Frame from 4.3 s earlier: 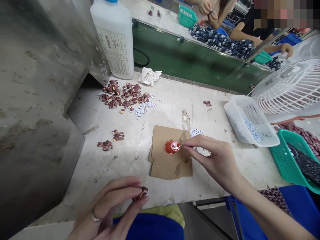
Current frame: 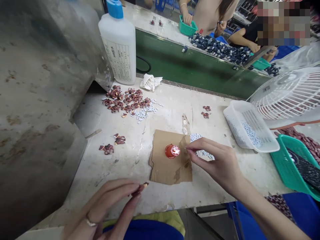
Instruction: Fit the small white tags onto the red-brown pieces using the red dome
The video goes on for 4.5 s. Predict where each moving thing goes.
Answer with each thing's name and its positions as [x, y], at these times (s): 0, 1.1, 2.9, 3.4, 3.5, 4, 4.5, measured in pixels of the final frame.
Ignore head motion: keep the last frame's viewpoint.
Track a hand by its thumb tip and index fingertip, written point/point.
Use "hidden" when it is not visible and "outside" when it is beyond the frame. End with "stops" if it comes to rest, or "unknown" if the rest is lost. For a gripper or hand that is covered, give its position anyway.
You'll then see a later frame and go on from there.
red-brown piece: [141, 189] hidden [202, 108] stops
small white tag: [186, 149] [180, 151] hidden hidden hidden hidden hidden
small white tag: hidden hidden hidden [197, 156] [197, 157] [181, 151] [179, 150]
right hand: [191, 151]/[187, 152] [186, 152]/[181, 151] [213, 120]/[210, 117] [203, 160]/[198, 159] [203, 159]/[198, 159] [189, 154]/[182, 152] [188, 153]/[180, 151]

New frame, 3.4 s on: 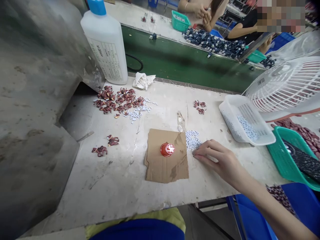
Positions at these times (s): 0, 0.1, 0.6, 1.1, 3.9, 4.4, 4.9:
red-brown piece: hidden hidden [145, 189] [143, 184] [204, 118] stops
small white tag: [193, 153] [193, 154] [175, 149] [174, 148] hidden hidden hidden
small white tag: hidden hidden hidden hidden [191, 156] [186, 151] [173, 149]
right hand: [199, 156]/[194, 156] [199, 156]/[194, 156] [183, 151]/[176, 150] [183, 150]/[175, 149] [194, 157]/[192, 159] [191, 154]/[186, 154] [181, 151]/[175, 151]

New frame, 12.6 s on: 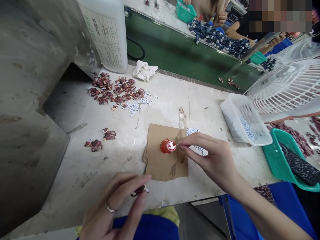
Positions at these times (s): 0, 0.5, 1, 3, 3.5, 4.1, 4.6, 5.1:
red-brown piece: [140, 190] [140, 193] [156, 189] [196, 104] stops
red-brown piece: hidden hidden hidden hidden hidden [136, 192] [148, 188] [159, 187]
small white tag: [177, 144] [176, 144] [169, 183] hidden hidden hidden hidden hidden
small white tag: hidden hidden hidden [205, 156] [205, 154] [175, 143] [178, 159] [166, 182]
left hand: [141, 192]/[147, 179] [142, 191]/[144, 182] [156, 189]/[157, 184] unknown
right hand: [185, 146]/[178, 146] [185, 146]/[177, 147] [177, 184]/[172, 188] [212, 158]/[206, 157] [213, 158]/[207, 157] [183, 148]/[176, 147] [184, 162]/[179, 162] [173, 189]/[166, 187]

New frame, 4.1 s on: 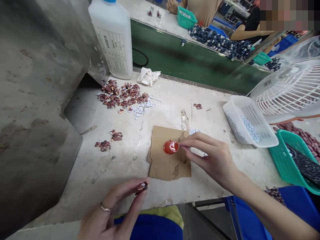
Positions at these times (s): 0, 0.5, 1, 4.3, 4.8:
red-brown piece: [142, 187] [152, 182] [162, 182] [203, 112] [203, 112]
red-brown piece: hidden hidden hidden [144, 187] [153, 185]
small white tag: [178, 143] [180, 158] [169, 179] hidden hidden
small white tag: hidden hidden hidden [181, 146] [180, 153]
left hand: [139, 190]/[139, 180] [157, 181]/[149, 169] [156, 187]/[161, 182] [137, 188]/[148, 179] [149, 184]/[150, 177]
right hand: [185, 148]/[179, 147] [186, 162]/[181, 161] [176, 186]/[169, 183] [188, 149]/[181, 147] [186, 159]/[181, 156]

